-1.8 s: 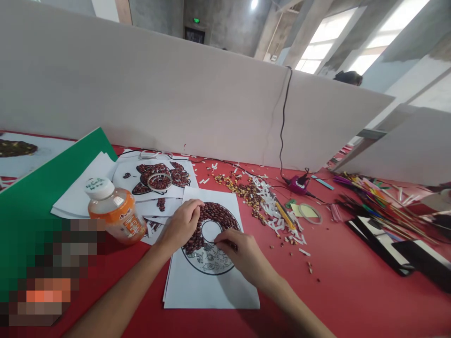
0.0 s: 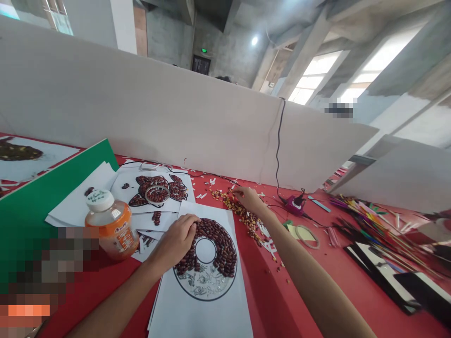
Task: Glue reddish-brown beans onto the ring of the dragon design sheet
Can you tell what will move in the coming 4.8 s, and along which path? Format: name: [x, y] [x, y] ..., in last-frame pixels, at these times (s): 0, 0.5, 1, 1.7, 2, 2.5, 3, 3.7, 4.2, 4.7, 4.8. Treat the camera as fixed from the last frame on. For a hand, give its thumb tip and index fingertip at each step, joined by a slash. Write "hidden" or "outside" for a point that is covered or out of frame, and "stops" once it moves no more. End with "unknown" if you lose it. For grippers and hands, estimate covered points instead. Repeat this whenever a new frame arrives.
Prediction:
reddish-brown bean: hidden [224, 196] [207, 235] hidden hidden hidden hidden hidden hidden hidden hidden
reddish-brown bean: hidden hidden hidden hidden hidden hidden [235, 199] [226, 235] [214, 242] [237, 226] [246, 224]
left hand: [195, 223]/[204, 221] [195, 223]/[203, 222] [194, 224]/[202, 222] [194, 224]/[202, 222] [194, 224]/[202, 223] [197, 226]/[203, 224] [197, 226]/[203, 223] [196, 225]/[204, 223] [197, 226]/[203, 223] [206, 234]/[209, 219] [211, 233]/[213, 219]
right hand: [238, 194]/[232, 194] [226, 198]/[223, 198] [214, 236]/[208, 236] [197, 281]/[189, 275] [194, 285]/[189, 273] [259, 205]/[251, 204] [238, 202]/[235, 202] [232, 235]/[225, 236] [218, 242]/[214, 244] [240, 231]/[234, 228] [248, 228]/[244, 226]

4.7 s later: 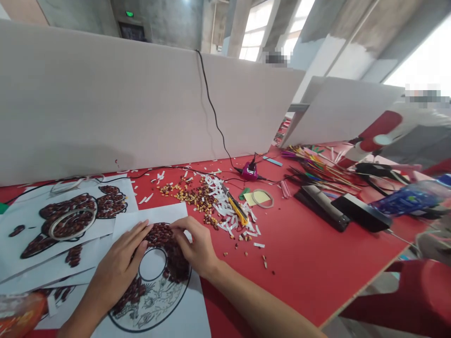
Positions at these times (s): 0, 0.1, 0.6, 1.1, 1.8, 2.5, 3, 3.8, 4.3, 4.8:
dragon ring design sheet: [152, 266] [159, 260] [187, 236] [185, 233] [186, 234] [186, 234] [186, 234] [185, 236] [162, 247] [157, 251]
reddish-brown bean: [172, 226] [182, 219] [199, 209] [173, 253] hidden hidden hidden hidden hidden hidden
left hand: [148, 244]/[152, 224] [154, 240]/[157, 221] [177, 208]/[182, 202] [166, 202]/[174, 201] [168, 205]/[176, 202] [169, 207]/[178, 204] [169, 207]/[178, 205] [177, 215]/[186, 205] [151, 224]/[163, 212] [150, 224]/[162, 212]
right hand: [175, 230]/[168, 229] [186, 223]/[180, 222] [201, 212]/[199, 209] [176, 253]/[173, 253] [174, 255]/[171, 253] [173, 255]/[171, 259] [172, 255]/[170, 259] [173, 255]/[169, 260] [147, 266]/[146, 268] [146, 275]/[146, 275]

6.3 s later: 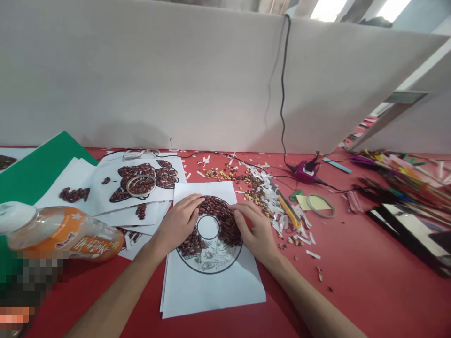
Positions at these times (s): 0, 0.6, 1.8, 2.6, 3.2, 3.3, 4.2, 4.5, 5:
reddish-brown bean: hidden [236, 180] [201, 250] hidden hidden hidden hidden hidden hidden
reddish-brown bean: hidden hidden hidden [242, 178] [238, 181] [232, 194] [186, 260] hidden hidden
right hand: [238, 212]/[229, 210] [240, 181]/[236, 181] [206, 261]/[200, 253] [244, 178]/[240, 179] [241, 181]/[239, 182] [233, 196]/[232, 196] [190, 257]/[185, 260] [189, 267]/[180, 262] [199, 248]/[193, 236]

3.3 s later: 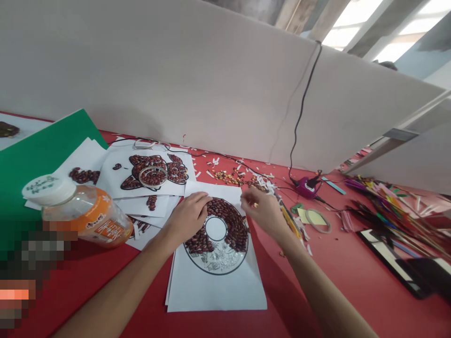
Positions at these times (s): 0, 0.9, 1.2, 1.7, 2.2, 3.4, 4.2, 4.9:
reddish-brown bean: [242, 198] [195, 256] hidden hidden hidden hidden hidden hidden
reddish-brown bean: hidden hidden hidden hidden [251, 181] [246, 205] [241, 206] [246, 216]
left hand: [205, 205]/[214, 199] [205, 205]/[214, 198] [205, 205]/[214, 198] [205, 206]/[214, 199] [205, 205]/[214, 198] [207, 208]/[216, 205] [201, 216]/[209, 211] [199, 223]/[207, 214]
right hand: [243, 200]/[242, 201] [198, 254]/[195, 256] [200, 263]/[191, 257] [212, 246]/[205, 234] [255, 182]/[250, 184] [249, 210]/[242, 204] [243, 212]/[238, 204] [247, 220]/[242, 214]

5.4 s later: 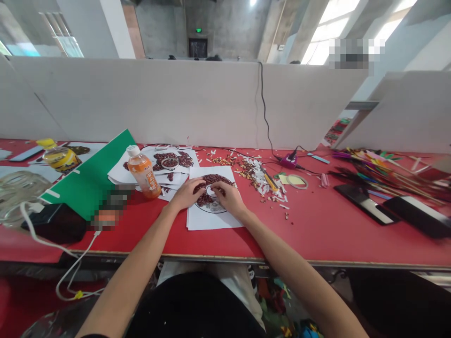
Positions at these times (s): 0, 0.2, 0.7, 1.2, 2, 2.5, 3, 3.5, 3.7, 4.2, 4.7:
reddish-brown bean: [212, 187] [215, 184] [215, 185] [215, 185] [217, 183] [218, 182] [218, 181] [218, 183] [217, 183] [218, 183] [225, 176]
left hand: [204, 188]/[207, 182] [208, 202]/[209, 188] [207, 200]/[212, 190] [207, 199]/[213, 190] [201, 192]/[209, 191] [202, 191]/[208, 191] [202, 193]/[208, 191] [202, 192]/[207, 191] [202, 192]/[207, 191] [191, 186]/[196, 184] [185, 186]/[177, 193]
right hand: [215, 189]/[210, 187] [217, 186]/[212, 185] [217, 188]/[212, 186] [217, 188]/[213, 187] [219, 185]/[216, 184] [219, 184]/[217, 183] [220, 184]/[217, 183] [220, 185]/[216, 183] [219, 185]/[216, 184] [219, 184]/[216, 183] [227, 178]/[225, 176]

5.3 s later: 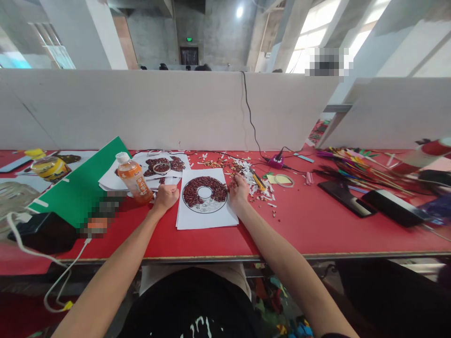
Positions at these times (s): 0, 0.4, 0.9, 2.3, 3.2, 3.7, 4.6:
reddish-brown bean: [234, 177] [233, 176] [231, 174] [209, 183] [203, 198] hidden hidden
left hand: [177, 190]/[168, 196] [176, 191]/[167, 196] [175, 190]/[166, 194] [174, 189]/[166, 197] [176, 191]/[169, 199] [179, 190]/[172, 198] [197, 185]/[201, 179]
right hand: [238, 173]/[235, 174] [234, 176]/[235, 175] [231, 175]/[234, 173] [209, 185]/[207, 184] [206, 198]/[203, 199] [214, 199]/[201, 201] [229, 157]/[225, 157]

